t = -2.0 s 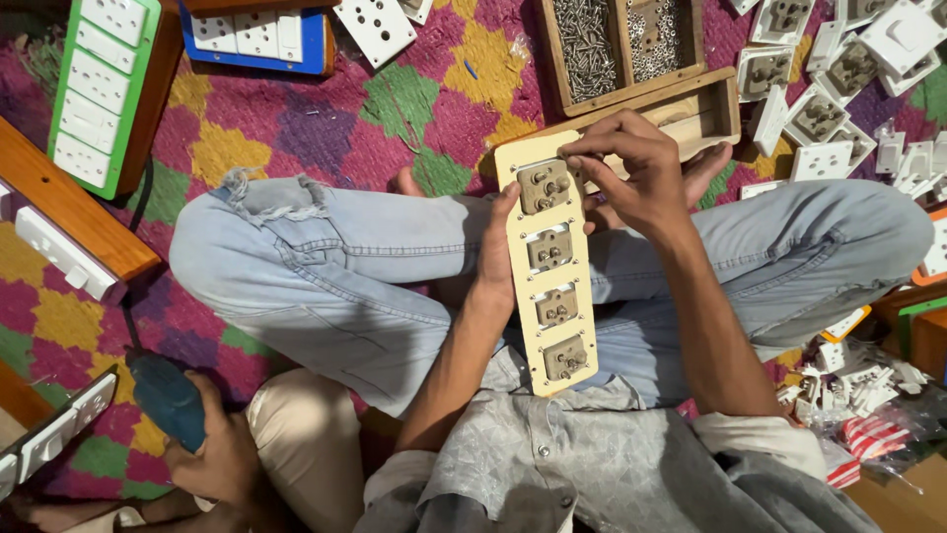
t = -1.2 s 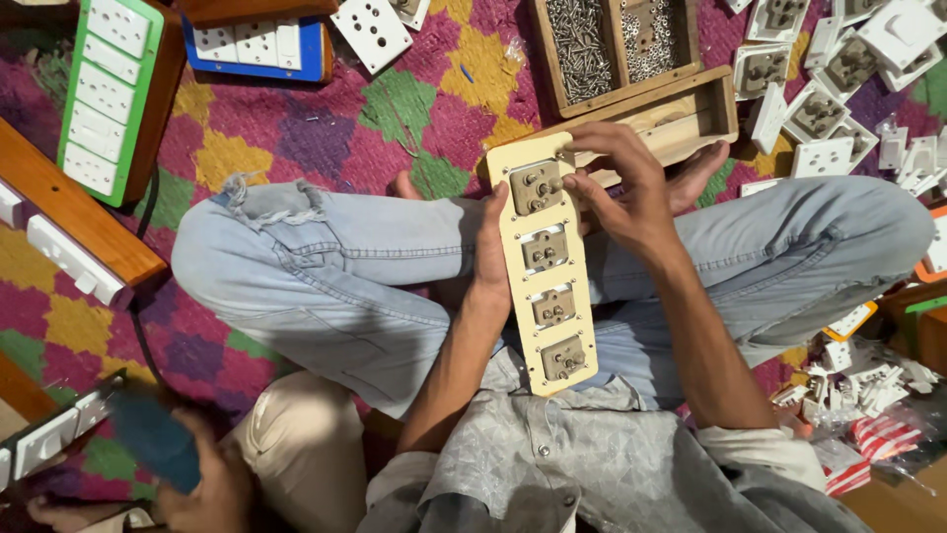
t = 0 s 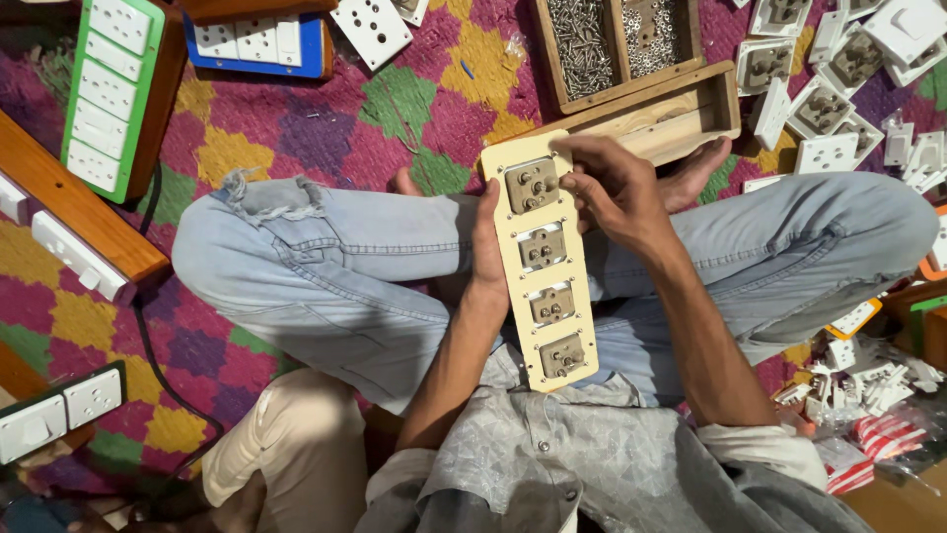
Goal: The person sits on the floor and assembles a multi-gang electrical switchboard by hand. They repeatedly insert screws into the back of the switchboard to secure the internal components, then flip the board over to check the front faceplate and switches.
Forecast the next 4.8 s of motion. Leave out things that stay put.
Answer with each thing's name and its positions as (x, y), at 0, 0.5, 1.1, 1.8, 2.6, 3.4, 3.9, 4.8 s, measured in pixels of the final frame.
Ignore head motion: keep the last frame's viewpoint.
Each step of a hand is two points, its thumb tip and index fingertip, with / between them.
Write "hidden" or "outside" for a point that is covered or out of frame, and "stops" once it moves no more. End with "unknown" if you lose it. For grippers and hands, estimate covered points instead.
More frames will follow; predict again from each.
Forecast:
light blue switchboard faceplate with cream back: (540, 261) (540, 260) (538, 259) (573, 201) (558, 183) (551, 188) (581, 160) (647, 89)
left hand: (489, 182)/(559, 172) (487, 181)/(558, 174) (486, 180)/(556, 174) (463, 197)/(493, 128) (547, 178)/(527, 140) (538, 186)/(516, 146) (528, 182)/(523, 142) (557, 184)/(545, 88)
right hand: (569, 179)/(568, 145) (569, 177)/(565, 157) (567, 174)/(564, 152) (586, 185)/(573, 165) (581, 167)/(569, 145) (576, 173)/(564, 157) (606, 142)/(594, 124) (725, 113)/(673, 72)

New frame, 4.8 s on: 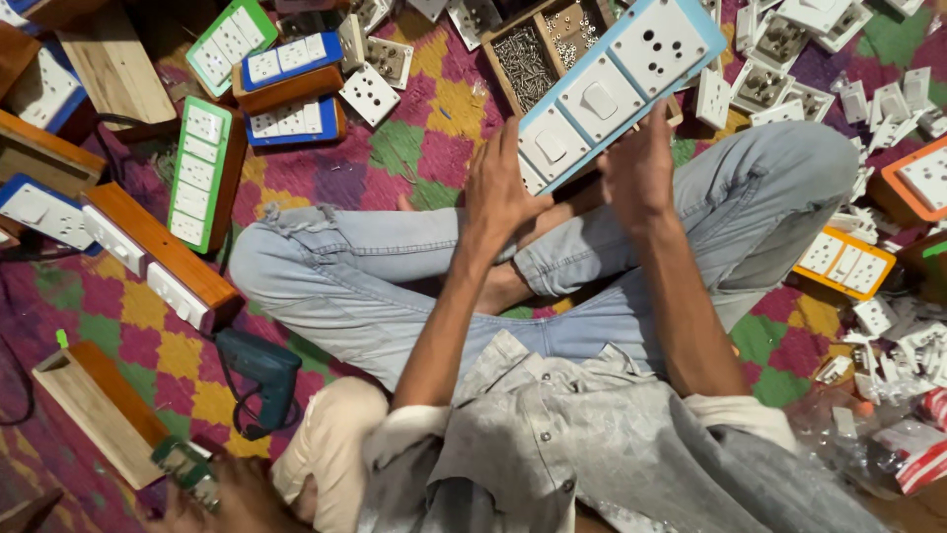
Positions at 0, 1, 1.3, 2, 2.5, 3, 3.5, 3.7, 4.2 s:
light blue switchboard faceplate with cream back: (599, 101) (579, 141) (582, 139) (567, 115) (383, 256) (376, 264) (374, 265) (372, 263) (380, 253)
long wooden switchboard box: (599, 154) (586, 162) (588, 158) (575, 126) (392, 256) (363, 229) (357, 229) (355, 228) (360, 219)
left hand: (546, 196)/(515, 118) (532, 201)/(523, 131) (539, 196)/(528, 127) (493, 199)/(486, 110) (346, 339)/(294, 283) (344, 331)/(286, 283) (350, 331)/(283, 283) (365, 319)/(219, 311) (359, 309)/(230, 311)
right hand: (666, 104)/(621, 84) (720, 104)/(716, 77) (720, 97)/(713, 76) (670, 75)/(661, 59) (477, 181)/(467, 149) (491, 159)/(448, 152) (477, 250)/(441, 127) (482, 225)/(443, 125) (464, 229)/(444, 123)

